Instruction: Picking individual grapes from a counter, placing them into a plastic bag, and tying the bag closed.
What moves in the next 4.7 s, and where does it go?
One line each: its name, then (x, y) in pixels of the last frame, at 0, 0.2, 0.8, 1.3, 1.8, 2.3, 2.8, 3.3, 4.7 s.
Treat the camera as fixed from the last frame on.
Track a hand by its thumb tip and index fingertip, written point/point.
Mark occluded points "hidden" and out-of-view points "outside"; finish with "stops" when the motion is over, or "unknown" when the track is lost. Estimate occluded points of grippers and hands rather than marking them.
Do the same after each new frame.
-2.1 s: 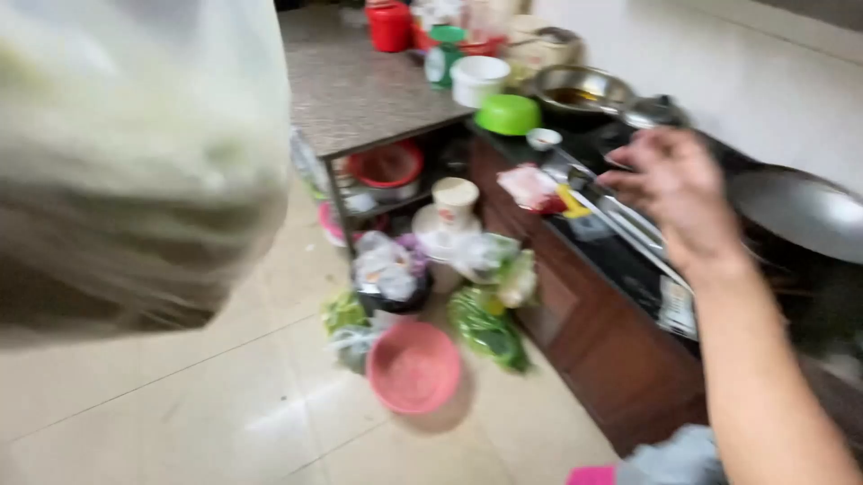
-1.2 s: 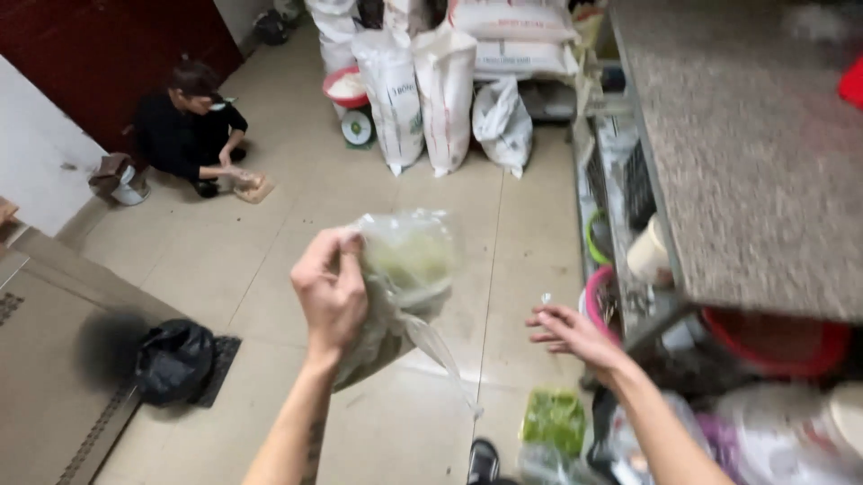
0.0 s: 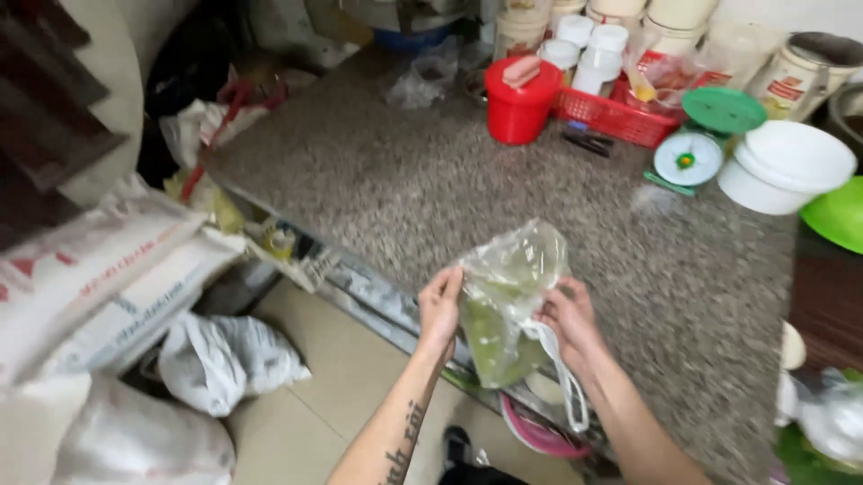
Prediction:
clear plastic carrier bag: (510, 299) (478, 245) (455, 147) (463, 158) (469, 138) (479, 192) (470, 144) (458, 143) (458, 137)
plastic pouch of green dough: (502, 321) (480, 279) (476, 226) (476, 229) (481, 216) (476, 241) (475, 217) (473, 211) (473, 206)
left hand: (459, 269)/(467, 269) (437, 240)/(442, 240) (463, 203)/(481, 193) (459, 204)/(472, 200) (486, 183)/(485, 192) (437, 167)/(441, 162) (464, 202)/(465, 209) (420, 204)/(420, 184) (447, 153)/(445, 168)
right hand: (542, 294)/(556, 279) (521, 243)/(531, 234) (484, 232)/(489, 217) (515, 208)/(513, 220) (509, 203)/(508, 193) (574, 230)/(571, 238) (470, 191)/(476, 208) (503, 176)/(524, 167) (506, 185)/(496, 180)

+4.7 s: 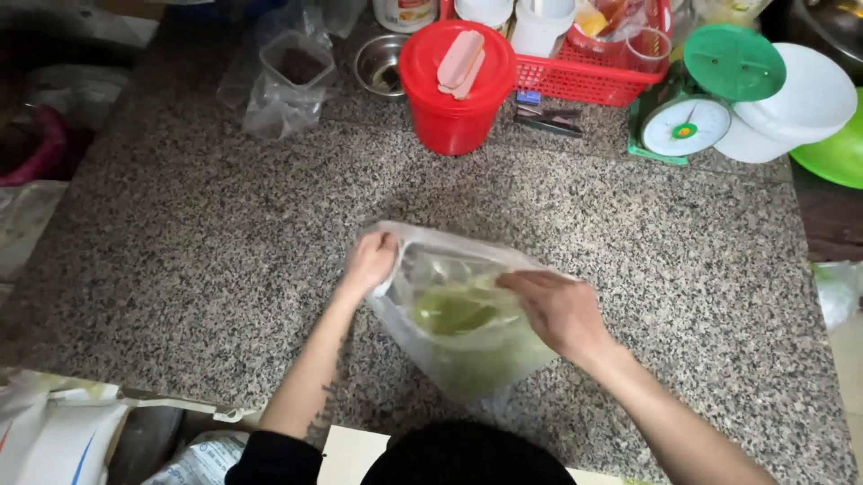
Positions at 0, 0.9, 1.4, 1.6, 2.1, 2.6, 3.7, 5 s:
plastic pouch of green dough: (479, 327) (556, 365) (523, 307) (534, 354) (519, 300) (518, 304) (506, 297) (497, 296)
left hand: (400, 240)/(401, 252) (515, 431)/(504, 343) (469, 343)/(456, 327) (455, 349)/(459, 318) (519, 346)/(541, 344) (476, 331)/(496, 317) (459, 316)/(453, 298) (461, 307)/(451, 299)
right hand: (524, 297)/(504, 286) (685, 352)/(632, 292) (567, 339)/(561, 318) (563, 351)/(546, 309) (547, 332)/(547, 308) (561, 322)/(553, 290) (558, 314)/(544, 287) (547, 313)/(538, 284)

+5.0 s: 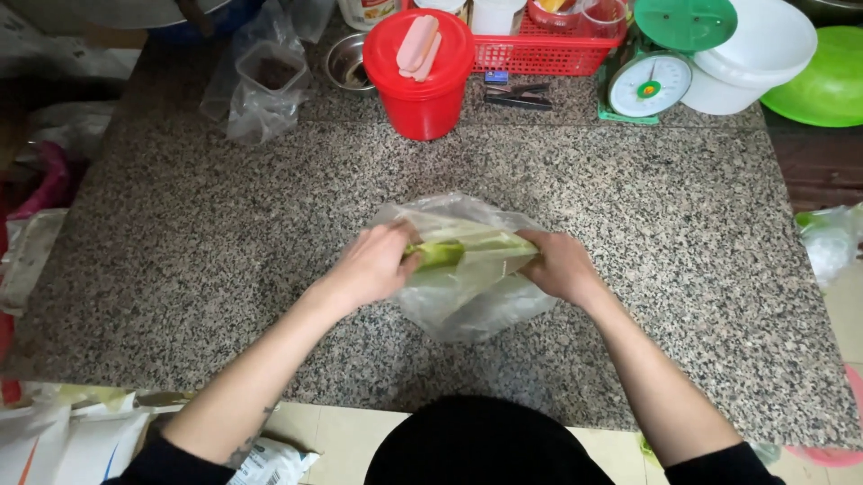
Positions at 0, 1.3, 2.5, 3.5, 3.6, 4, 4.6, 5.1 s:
small green ball: hidden (404, 239) (317, 263) (328, 281) (333, 281) (328, 285) (321, 290) (339, 271)
left hand: (426, 265)/(419, 261) (428, 255)/(432, 245) (299, 245)/(327, 250) (316, 257)/(332, 262) (324, 253)/(343, 253) (287, 262)/(315, 294) (300, 268)/(321, 279) (331, 257)/(345, 253)
right hand: (518, 270)/(508, 244) (517, 271)/(509, 252) (522, 281)/(510, 257) (523, 282)/(511, 260) (523, 283)/(510, 259) stops

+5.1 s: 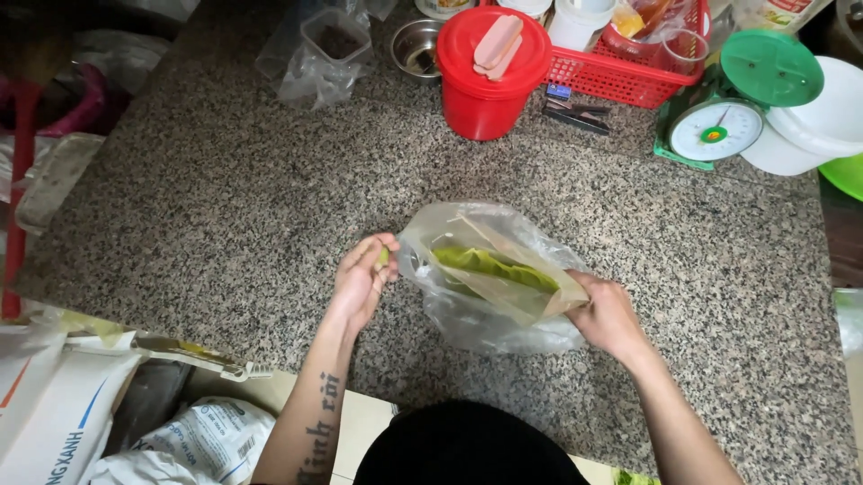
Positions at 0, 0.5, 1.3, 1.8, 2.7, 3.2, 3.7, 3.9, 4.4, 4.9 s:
small green ball: (382, 256) hidden hidden hidden (351, 260) stops
left hand: (377, 240)/(390, 239) (343, 227)/(360, 271) (322, 229)/(343, 267) (357, 244)/(358, 260) (450, 261)/(451, 266) (455, 275)/(459, 256) (424, 262)/(440, 250) (435, 262)/(430, 265) (451, 272)/(448, 257) (430, 262)/(418, 263)
right hand: (555, 310)/(553, 282) (551, 309)/(551, 283) (552, 312)/(551, 285) (555, 310)/(553, 289) (556, 305)/(539, 273) stops

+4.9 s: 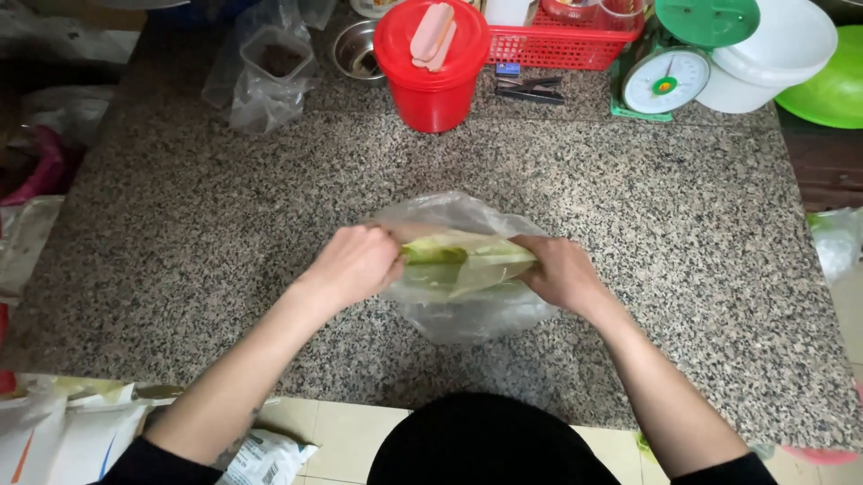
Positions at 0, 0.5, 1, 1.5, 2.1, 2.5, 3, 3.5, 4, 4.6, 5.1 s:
small green ball: hidden hidden (349, 236) (317, 271) (330, 273) (329, 282) (327, 294) (292, 292) (316, 294) stops
left hand: (393, 262)/(384, 266) (409, 277)/(408, 262) (335, 215)/(372, 223) (304, 242)/(321, 255) (314, 255)/(342, 262) (295, 257)/(320, 292) (300, 262)/(325, 283) (266, 273)/(305, 284) (321, 305)/(309, 272) (424, 257)/(423, 252) (442, 273)/(443, 258)

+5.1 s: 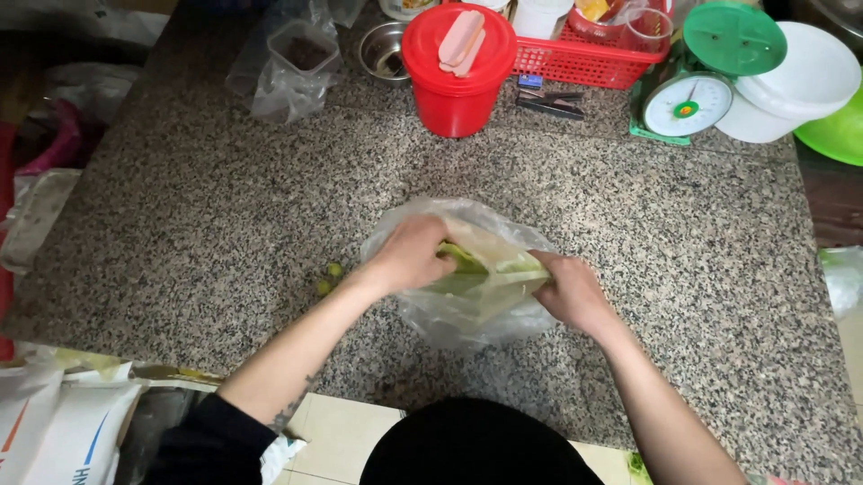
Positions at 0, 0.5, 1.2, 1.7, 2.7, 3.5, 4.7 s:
plastic pouch of green dough: (479, 272) (480, 271) (470, 257) (474, 265) (468, 268) (458, 253) (464, 252)
left hand: (455, 275)/(456, 261) (458, 255)/(466, 234) (427, 246)/(423, 241) (445, 260)/(436, 252) (450, 243)/(469, 222) (315, 226)/(330, 274) (307, 243)/(334, 280)

